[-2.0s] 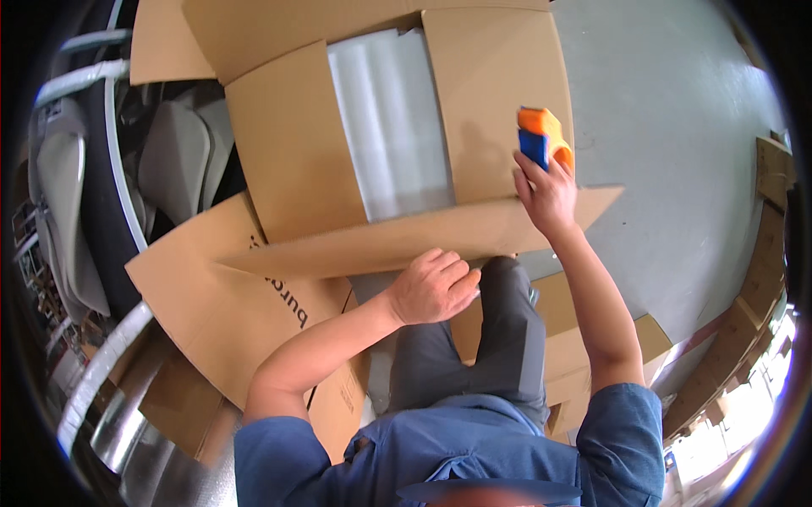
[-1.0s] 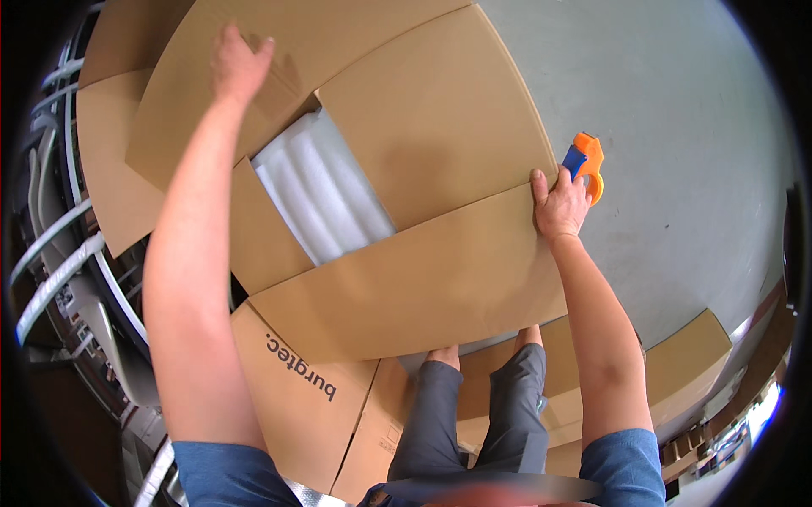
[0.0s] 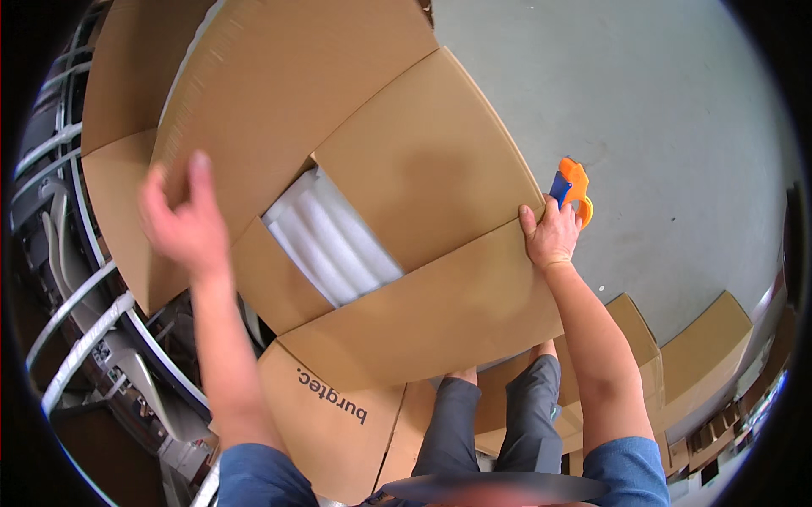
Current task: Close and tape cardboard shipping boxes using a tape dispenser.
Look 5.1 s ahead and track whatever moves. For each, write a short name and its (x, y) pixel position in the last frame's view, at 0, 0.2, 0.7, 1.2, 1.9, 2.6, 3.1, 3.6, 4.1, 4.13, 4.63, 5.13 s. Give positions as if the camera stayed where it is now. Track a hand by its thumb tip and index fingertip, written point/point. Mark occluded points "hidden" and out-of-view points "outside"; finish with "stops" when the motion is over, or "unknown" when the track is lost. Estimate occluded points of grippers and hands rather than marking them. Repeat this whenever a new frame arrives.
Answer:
large cardboard shipping box: (374, 222) (392, 254) (396, 267) (388, 269) (365, 295) (401, 286) (417, 306) (438, 308) (448, 286) (446, 287) (447, 280) (442, 291)
orange and blue tape dispenser: (571, 189) (573, 190) (572, 178) (580, 180) (587, 155) (578, 152) (601, 140) (613, 225) (606, 226) (603, 226) (600, 227) (617, 221)
left hand: (200, 159)/(167, 161) (337, 285)/(317, 272) (420, 264)/(412, 244) (428, 268)/(413, 243) (288, 310)/(270, 319) (279, 337)/(287, 346) (304, 339)/(313, 349) (302, 337)/(306, 345) (347, 317)/(325, 332) (347, 317)/(325, 332) (350, 319)/(327, 333) (355, 323)/(331, 337)
right hand: (523, 210)/(546, 197) (528, 207)/(548, 195) (559, 187)/(550, 186) (546, 189)/(552, 185) (555, 159)/(567, 152) (548, 161)/(563, 170) (574, 144)/(592, 145) (589, 224)/(597, 229) (577, 229)/(585, 237) (577, 228)/(584, 237) (570, 235)/(579, 240) (589, 225)/(596, 231)

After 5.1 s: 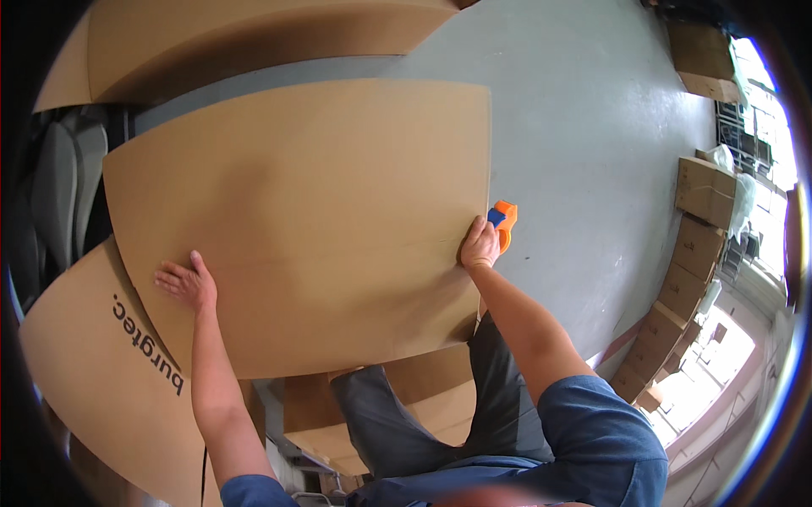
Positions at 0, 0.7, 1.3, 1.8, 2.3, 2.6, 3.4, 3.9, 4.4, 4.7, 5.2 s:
large cardboard shipping box: (311, 234) (294, 245) (252, 271) (217, 295) (217, 295) (217, 295) (217, 295) (227, 289) (297, 265) (330, 254) (363, 256)
orange and blue tape dispenser: (502, 222) (501, 197) (264, 298) (249, 282) (247, 287) (240, 291) (213, 292) (296, 285) (420, 268) (475, 262) (531, 249)
left hand: (191, 257)/(159, 268) (150, 264)/(141, 279) (141, 272)/(142, 278) (209, 293)/(225, 288) (227, 279)/(233, 279) (148, 290)/(149, 292) (147, 280)/(153, 280) (129, 272)/(143, 277) (317, 234)/(262, 233) (365, 233)/(310, 234) (358, 234)/(304, 236)
right hand: (476, 217)/(476, 228) (488, 228)/(490, 219) (278, 315)/(261, 276) (250, 305)/(262, 271) (250, 309)/(260, 278) (242, 305)/(255, 285) (216, 305)/(229, 287) (301, 300)/(314, 282) (428, 282)/(441, 266) (482, 274)/(490, 257) (532, 258)/(538, 245)

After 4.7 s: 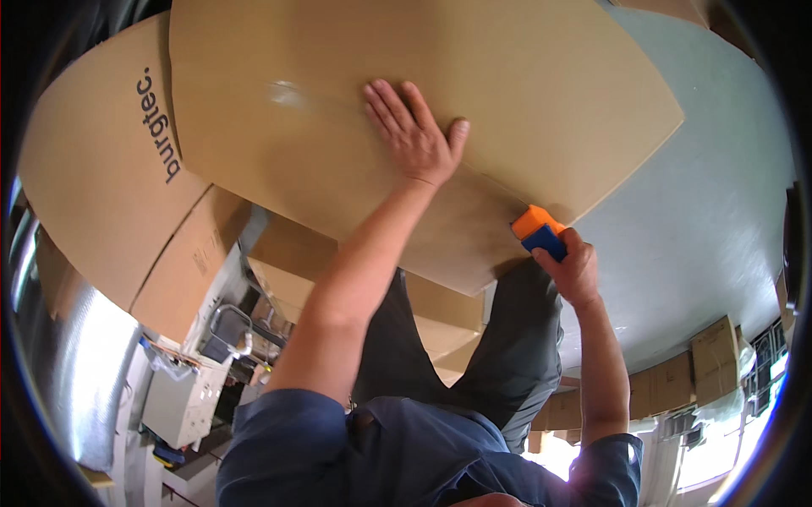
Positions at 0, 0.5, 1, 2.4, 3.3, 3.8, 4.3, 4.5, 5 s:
large cardboard shipping box: (412, 114) (446, 142) (441, 164) (504, 169) stops
orange and blue tape dispenser: (540, 233) (588, 265) (573, 225) (541, 288) (564, 239) (712, 91) (695, 84) (685, 63) (697, 123)
left hand: (464, 121)/(405, 81) (456, 116)/(397, 79) (460, 99)/(402, 69) (472, 287)/(479, 289) (463, 273)/(469, 273) (444, 282)/(451, 280) (470, 278)/(456, 281) (471, 279)/(455, 283) (479, 268)/(473, 269)
right hand: (537, 250)/(556, 241) (582, 273)/(596, 267) (557, 225)/(579, 232) (548, 303)/(554, 281) (576, 254)/(577, 228) (723, 106)/(723, 85) (691, 118)/(700, 101) (673, 102)/(683, 82) (673, 111)/(680, 111)

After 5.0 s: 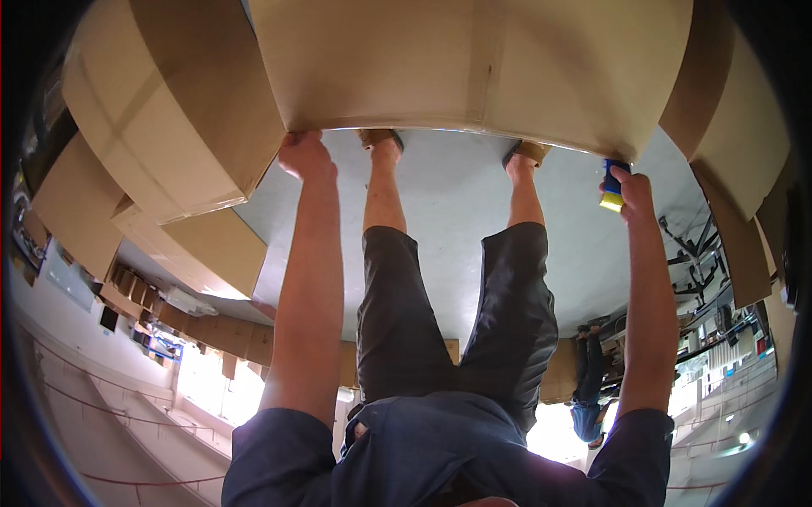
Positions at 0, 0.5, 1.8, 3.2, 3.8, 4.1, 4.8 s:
orange and blue tape dispenser: (615, 184) (370, 164) (419, 157) (652, 155) (505, 177) (440, 171) (445, 130)
left hand: (314, 122)/(306, 119) (332, 131)/(349, 144) (303, 101)/(303, 86) (493, 169)/(487, 142) (461, 143)/(480, 142) (399, 151)/(409, 149) (281, 106)/(285, 109)
right hand: (608, 162)/(608, 167) (369, 160)/(372, 163) (419, 181)/(425, 172) (643, 162)/(652, 167) (511, 205)/(518, 184) (443, 197)/(452, 167) (441, 142)/(461, 126)

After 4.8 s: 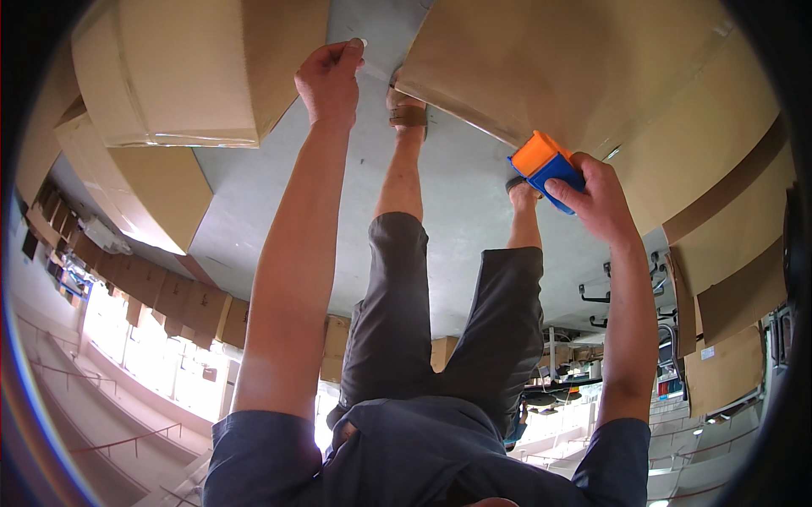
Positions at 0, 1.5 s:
orange and blue tape dispenser: (548, 169) (641, 247)
left hand: (359, 44)/(357, 48) (314, 1)/(295, 26)
right hand: (548, 181)/(558, 169) (639, 255)/(645, 254)

